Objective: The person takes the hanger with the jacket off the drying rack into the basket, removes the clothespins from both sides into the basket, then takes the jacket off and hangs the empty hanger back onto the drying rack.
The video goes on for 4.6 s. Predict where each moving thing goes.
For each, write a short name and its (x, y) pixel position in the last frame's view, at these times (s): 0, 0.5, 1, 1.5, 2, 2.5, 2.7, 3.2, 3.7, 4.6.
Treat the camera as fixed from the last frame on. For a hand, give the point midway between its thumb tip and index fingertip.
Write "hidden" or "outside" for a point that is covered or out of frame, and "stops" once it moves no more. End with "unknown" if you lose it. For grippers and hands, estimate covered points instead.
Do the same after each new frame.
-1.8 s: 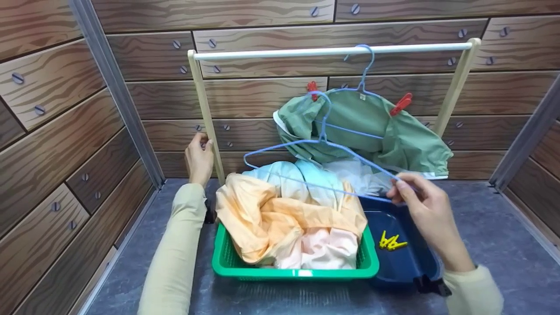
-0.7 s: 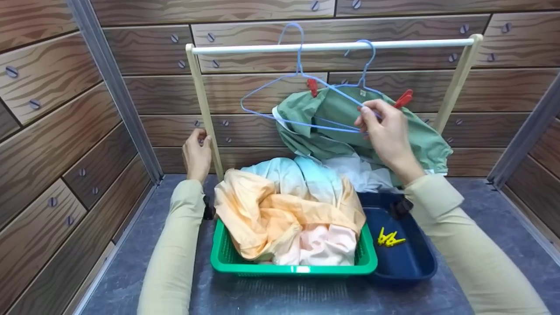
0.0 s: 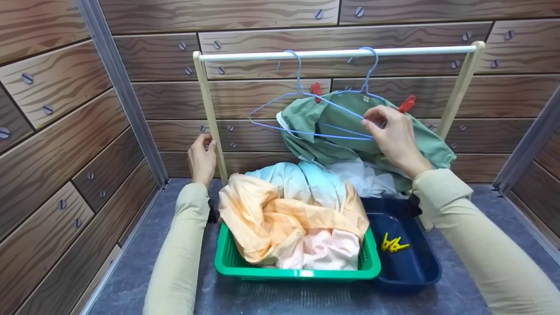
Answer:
left hand: (225, 145) (225, 145) (225, 156) (239, 191) (247, 191) (245, 191) (244, 186) (264, 183) (275, 214) (268, 180)
right hand: (369, 125) (360, 139) (370, 147) (363, 191) (357, 194) (362, 192) (359, 185) (330, 197) (329, 225) (327, 186)

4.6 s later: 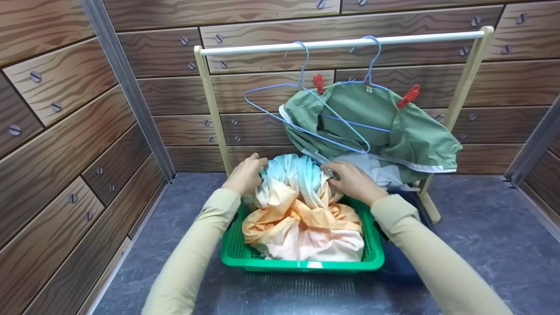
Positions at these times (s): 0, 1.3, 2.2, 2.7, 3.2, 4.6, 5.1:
peach and turquoise garment: (300, 209) (300, 208) (298, 193) (298, 191) (301, 184) (302, 218) (302, 217)
left hand: (272, 173) (274, 179) (269, 155) (267, 154) (265, 149) (257, 211) (261, 197)
right hand: (331, 178) (328, 174) (325, 158) (334, 156) (340, 150) (344, 214) (353, 199)

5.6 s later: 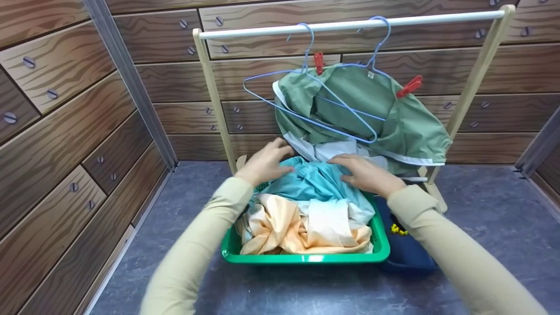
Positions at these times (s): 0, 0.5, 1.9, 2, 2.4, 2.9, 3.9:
left hand: (302, 167) (299, 177) (295, 191) (293, 190) (288, 187) (281, 226) (267, 226)
right hand: (340, 175) (341, 174) (343, 193) (342, 193) (342, 198) (339, 218) (345, 216)

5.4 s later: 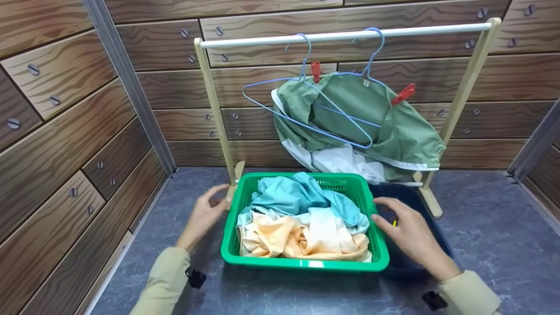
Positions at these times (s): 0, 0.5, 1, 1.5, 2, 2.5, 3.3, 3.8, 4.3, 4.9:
blue wire hanger: (361, 98) (361, 98) (361, 98) (361, 98) (361, 98) (361, 98) (400, 87) (400, 105) (400, 111) (411, 138)
green jacket with white trim: (361, 125) (361, 125) (361, 125) (361, 125) (361, 125) (363, 127) (396, 122) (399, 135) (404, 139) (411, 154)
red clothespin: (403, 94) (403, 94) (403, 94) (403, 94) (403, 94) (403, 94) (457, 75) (458, 93) (461, 101) (471, 123)
red clothespin: (316, 72) (316, 72) (316, 72) (316, 72) (316, 72) (316, 72) (344, 66) (346, 82) (346, 90) (352, 120)
left hand: (240, 195) (227, 160) (229, 138) (230, 137) (231, 137) (230, 138) (249, 125) (339, 98) (343, 108) (351, 136)
right hand: (377, 210) (391, 193) (406, 176) (425, 140) (421, 122) (425, 112) (474, 103) (473, 118) (476, 127) (482, 147)

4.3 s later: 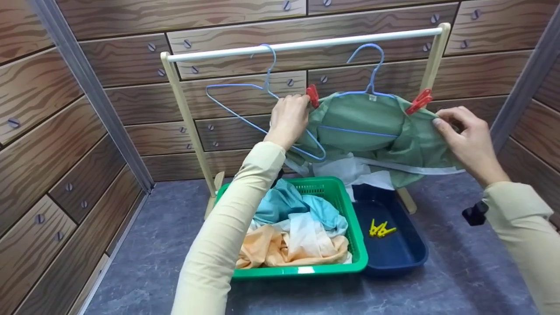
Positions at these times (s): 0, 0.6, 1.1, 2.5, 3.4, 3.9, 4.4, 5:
blue wire hanger: (367, 114) (379, 139) (386, 174) (315, 194) (280, 171) (282, 182) (285, 188) (281, 195)
green jacket with white trim: (372, 140) (379, 154) (384, 177) (325, 183) (296, 176) (299, 184) (299, 187) (296, 191)
red clothespin: (419, 101) (430, 122) (431, 157) (360, 181) (324, 148) (331, 163) (333, 168) (330, 180)
red clothespin: (313, 96) (321, 126) (329, 166) (259, 184) (219, 164) (220, 173) (223, 179) (219, 186)
left hand: (314, 114) (323, 141) (330, 181) (266, 197) (229, 180) (228, 188) (224, 195) (217, 202)
right hand: (437, 125) (444, 143) (444, 175) (386, 203) (363, 171) (368, 184) (370, 188) (346, 184)

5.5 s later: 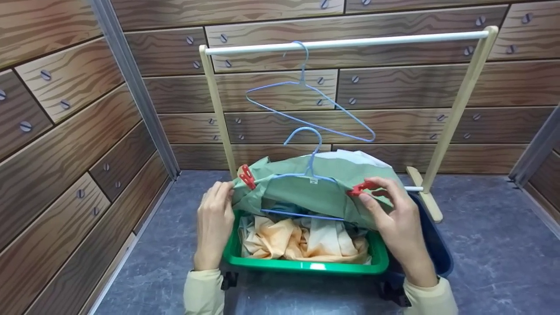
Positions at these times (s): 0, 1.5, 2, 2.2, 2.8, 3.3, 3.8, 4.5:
blue wire hanger: (307, 196) (301, 185) (302, 186) (302, 187) (308, 180) (313, 184) (314, 185) (313, 172)
green jacket with white trim: (320, 191) (326, 187) (328, 187) (326, 188) (334, 187) (338, 187) (338, 189) (347, 180)
red clothespin: (361, 188) (433, 220) (403, 263) (403, 263) (403, 263) (403, 263) hidden hidden
red clothespin: (248, 177) (241, 172) (244, 173) (244, 174) (245, 174) (247, 180) (249, 174) (279, 190)
right hand: (370, 191) (431, 220) (429, 205) (394, 209) (258, 187) (248, 186) (255, 182) (290, 196)

